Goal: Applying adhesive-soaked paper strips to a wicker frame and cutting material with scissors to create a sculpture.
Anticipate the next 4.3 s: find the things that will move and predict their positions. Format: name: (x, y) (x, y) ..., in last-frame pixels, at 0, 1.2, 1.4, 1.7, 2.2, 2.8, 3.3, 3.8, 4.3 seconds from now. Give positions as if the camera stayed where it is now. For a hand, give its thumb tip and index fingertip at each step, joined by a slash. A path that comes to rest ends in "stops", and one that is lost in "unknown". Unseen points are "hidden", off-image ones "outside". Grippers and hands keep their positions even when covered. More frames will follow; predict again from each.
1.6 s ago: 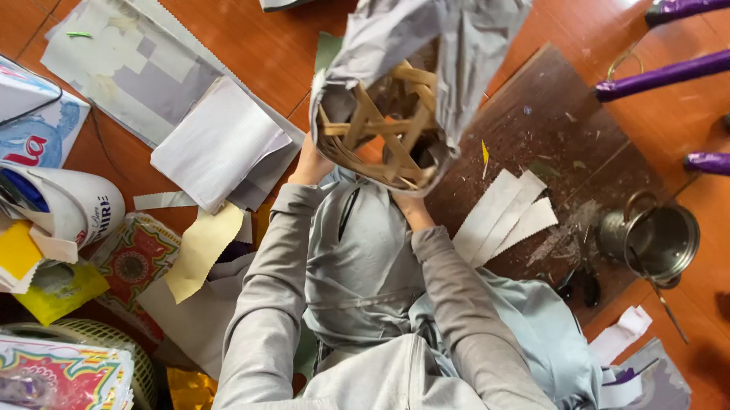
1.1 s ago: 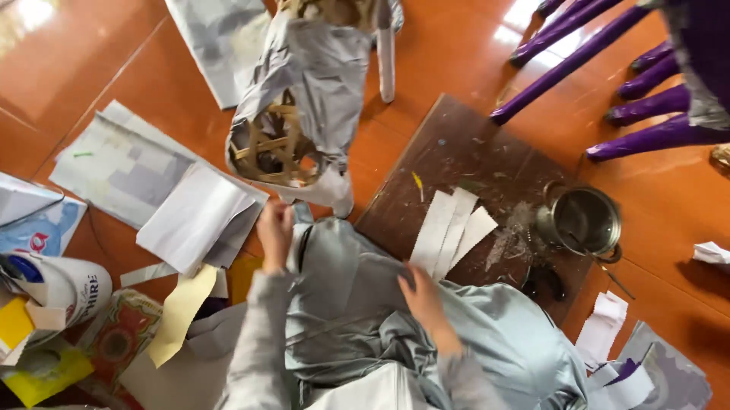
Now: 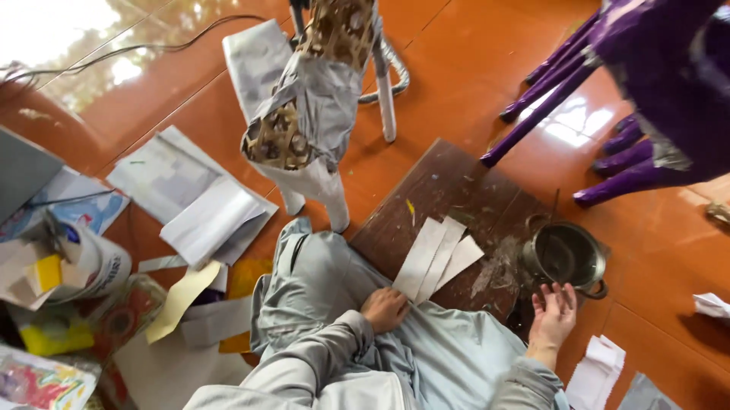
thin glue brush: hidden hidden (449, 247) (445, 240) (419, 305) (443, 234) (483, 253) (525, 274) (570, 297)
white serrated paper strip: (417, 259) (428, 253) (430, 251) (428, 255) (435, 254) (428, 255) (426, 252) (426, 256) (434, 260)
left hand: (407, 305)/(400, 304) (416, 277)/(416, 275) (414, 269)/(416, 271) (415, 276)/(421, 281) (417, 276)/(424, 282) (412, 276)/(418, 284) (401, 288)/(410, 280) (412, 288)/(412, 284) (423, 231)/(423, 229)
right hand: (557, 291)/(565, 283) (497, 315)/(489, 306) (463, 283)/(461, 270) (454, 283)/(452, 266) (428, 349)/(428, 337) (440, 273)/(441, 253) (529, 273)/(526, 269) (447, 293)/(443, 287) (442, 299)/(434, 283)

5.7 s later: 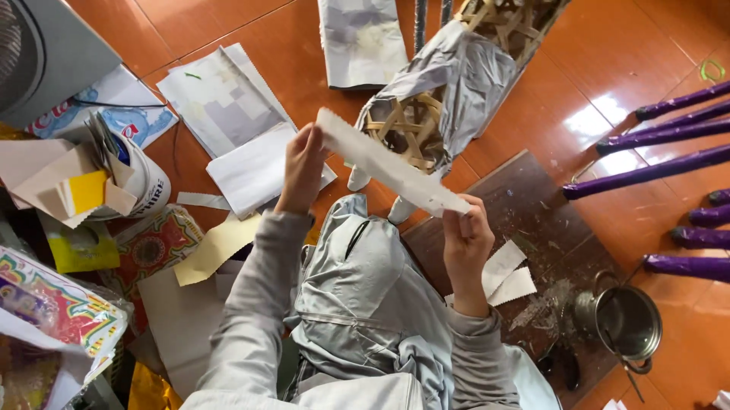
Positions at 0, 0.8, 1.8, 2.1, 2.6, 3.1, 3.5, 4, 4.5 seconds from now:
white serrated paper strip: (391, 166) (396, 152) (401, 166) (406, 160) (404, 181) stops
white serrated paper strip with folded end: (500, 268) (500, 268) (500, 268) (500, 268) (500, 268) (500, 268) (497, 277) (499, 277) (500, 286)
left hand: (316, 128)/(330, 141) (363, 91)/(360, 107) (354, 102)/(364, 96) (343, 118)/(372, 101) (324, 125)/(337, 109) (467, 274)/(471, 277) (459, 275)/(460, 281) (472, 291)/(469, 296) (474, 310)/(474, 298)
right hand: (447, 208)/(446, 203) (445, 170)/(445, 158) (458, 182)/(478, 158) (433, 189)/(462, 155) (441, 212)/(475, 180) (464, 309)/(471, 300) (480, 308)/(484, 301) (467, 309)/(466, 303) (500, 314)/(484, 307)

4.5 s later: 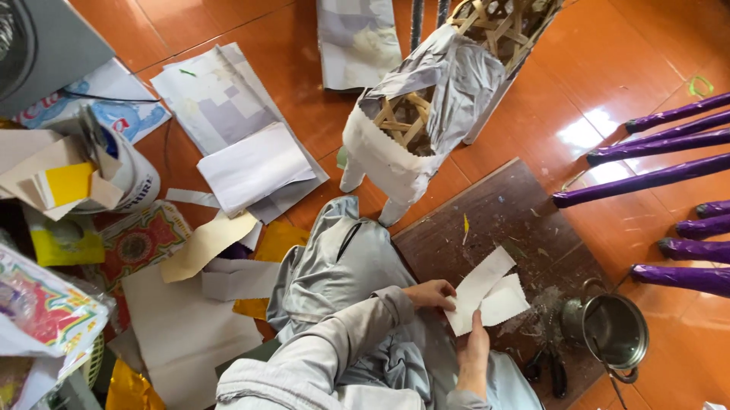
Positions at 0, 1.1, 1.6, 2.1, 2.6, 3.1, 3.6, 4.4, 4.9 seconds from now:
thin glue brush: (608, 374) (608, 374) (608, 374) (608, 374) (597, 365) (588, 358) (566, 342) (503, 277) (466, 327)
white serrated paper strip with folded end: (481, 285) (525, 332) (518, 332) (529, 332) stops
white serrated paper strip: hidden (475, 277) (496, 288) (468, 297) (452, 276) (443, 280) (444, 283) (448, 280) (452, 276)
left hand: (456, 308)/(456, 297) (456, 291)/(458, 293) (489, 284)/(499, 276) (432, 308)/(440, 304) (436, 294)/(435, 294) (429, 292)/(427, 287) (431, 296)/(431, 290) (431, 296)/(434, 300) (431, 288)/(438, 297)
right hand: (481, 312)/(465, 305) (496, 334)/(531, 332) (512, 334)/(542, 343) (495, 285)/(498, 267) (577, 356)/(601, 356) (595, 380)/(591, 381) (547, 374)/(540, 363) (479, 318)/(480, 299) (442, 376)/(445, 361)

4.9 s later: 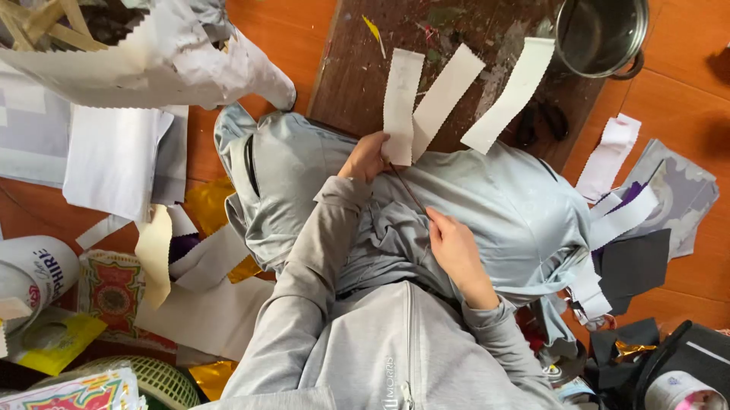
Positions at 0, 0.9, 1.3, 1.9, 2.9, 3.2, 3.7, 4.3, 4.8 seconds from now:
thin glue brush: (407, 190) (450, 112) (494, 101) (571, 82) stops
white serrated paper strip: (400, 105) (398, 118) (397, 117) (390, 125) (398, 119) (410, 154) (276, 134) outside outside
left hand: (387, 133)/(401, 136) (391, 139)/(400, 137) (388, 139)/(397, 141) (390, 160)/(396, 142) (390, 168)/(388, 155) (381, 191)/(376, 188) (169, 190)/(166, 181) outside outside
right hand: (432, 224)/(428, 207) (460, 148)/(459, 128) (567, 102)/(591, 88) (403, 189)/(388, 175) (411, 154)/(411, 146) (404, 156)/(409, 135) (359, 111)/(347, 104) (173, 6)/(211, 49) (176, 4)/(197, 22)

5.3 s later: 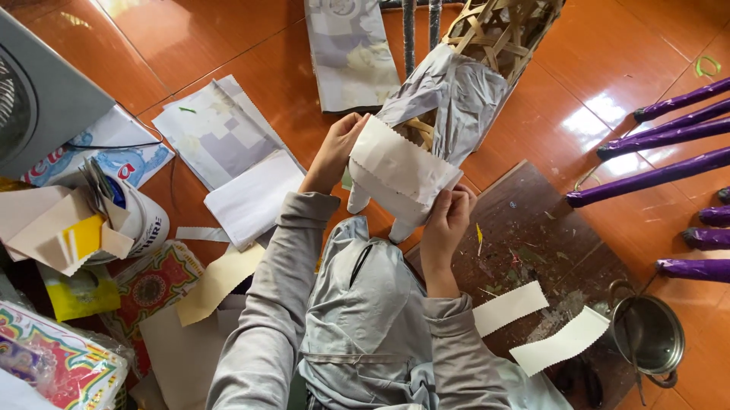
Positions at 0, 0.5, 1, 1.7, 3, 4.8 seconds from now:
thin glue brush: (633, 364) hidden hidden hidden hidden (613, 368)
white serrated paper strip: (404, 165) (401, 164) (396, 177) (390, 193) stops
white serrated paper strip: (509, 307) (509, 307) (509, 307) (499, 319) (491, 333) (457, 304)
left hand: (366, 115)/(372, 130) (336, 117)/(352, 114) (350, 150)/(372, 135) (386, 289)/(390, 288) (441, 313)/(449, 319) (447, 312)/(449, 314)
right hand: (447, 190)/(439, 199) (462, 203)/(480, 179) (436, 216)/(454, 177) (466, 329)/(484, 318) (480, 342)/(487, 329) (612, 380)/(617, 371)

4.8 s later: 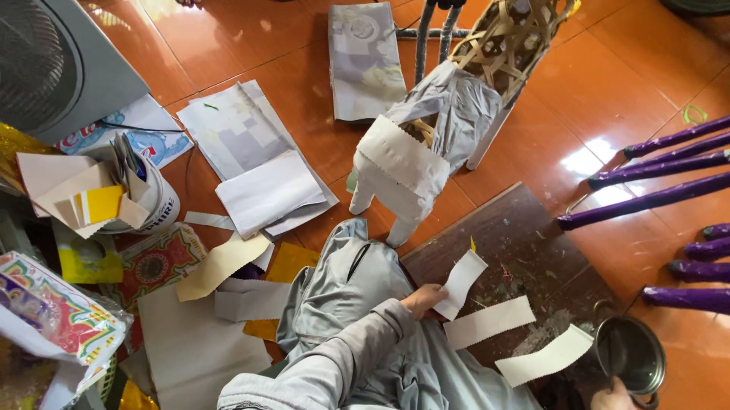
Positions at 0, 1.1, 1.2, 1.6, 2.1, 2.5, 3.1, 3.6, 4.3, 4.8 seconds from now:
thin glue brush: (608, 364) (527, 272) (517, 287) (525, 335) (541, 308) (517, 272) (622, 370) stops
white serrated paper strip: (460, 284) (473, 279) (471, 280) (471, 279) (468, 284) (468, 279) (461, 287) (464, 285) (471, 268) (494, 330)
left hand: (450, 290)/(451, 295) (455, 299)/(459, 301) (453, 299)/(458, 303) (449, 292)/(456, 300) (448, 296)/(455, 304) (453, 292)/(460, 297) (452, 297)/(451, 307) (453, 296)/(452, 307) (464, 295)/(468, 284) (485, 331)/(490, 323)
right hand: (607, 376)/(612, 368) (493, 323)/(497, 300) (488, 344)/(491, 319) (486, 387)/(485, 372) (500, 374)/(502, 351) (490, 306)/(491, 291) (581, 365)/(583, 365) (451, 335)/(449, 316) (476, 301)/(478, 298) (474, 313)/(483, 301)

